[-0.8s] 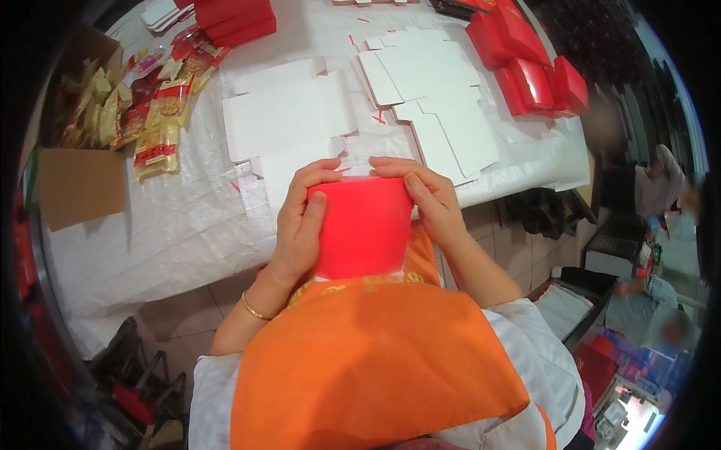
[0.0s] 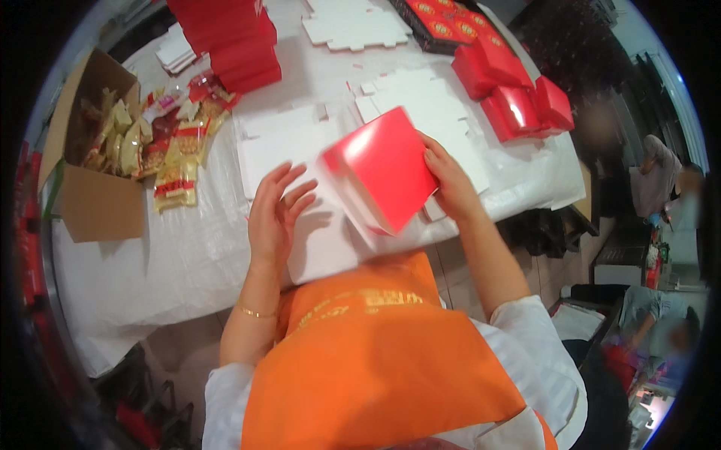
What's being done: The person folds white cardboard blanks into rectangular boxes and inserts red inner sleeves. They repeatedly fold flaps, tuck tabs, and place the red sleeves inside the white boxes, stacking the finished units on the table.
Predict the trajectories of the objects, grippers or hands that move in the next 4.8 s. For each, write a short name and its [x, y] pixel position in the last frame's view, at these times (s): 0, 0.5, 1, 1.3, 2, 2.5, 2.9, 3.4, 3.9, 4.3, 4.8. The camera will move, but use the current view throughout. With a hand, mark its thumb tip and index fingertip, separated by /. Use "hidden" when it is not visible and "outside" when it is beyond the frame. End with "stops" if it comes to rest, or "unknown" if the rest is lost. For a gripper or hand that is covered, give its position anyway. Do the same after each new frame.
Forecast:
red cardboard box: [380, 174] [201, 249] [243, 270] [258, 264] [317, 254] [331, 259] [329, 258] [343, 245] [347, 242] [350, 219] [349, 220]
yellow wrapped mooncake packet: [189, 137] [189, 137] [201, 155] [198, 185] [271, 191] [297, 227] hidden hidden hidden hidden hidden
left hand: [288, 183]/[294, 162] [185, 271]/[175, 258] [228, 279]/[206, 265] [241, 269]/[221, 252] [297, 259]/[245, 219] [312, 265]/[267, 218] [294, 260]/[283, 231] [285, 234]/[297, 201] [309, 238]/[298, 207] [321, 277]/[318, 255] [321, 267]/[324, 258]
right hand: [422, 153]/[405, 139] [258, 188]/[247, 176] [207, 157]/[215, 126] [201, 184]/[203, 159] [313, 187]/[281, 159] [339, 224]/[329, 209] [383, 213]/[360, 196] [378, 190]/[368, 205] [371, 207]/[365, 195] [381, 193]/[374, 186] [383, 192]/[375, 186]

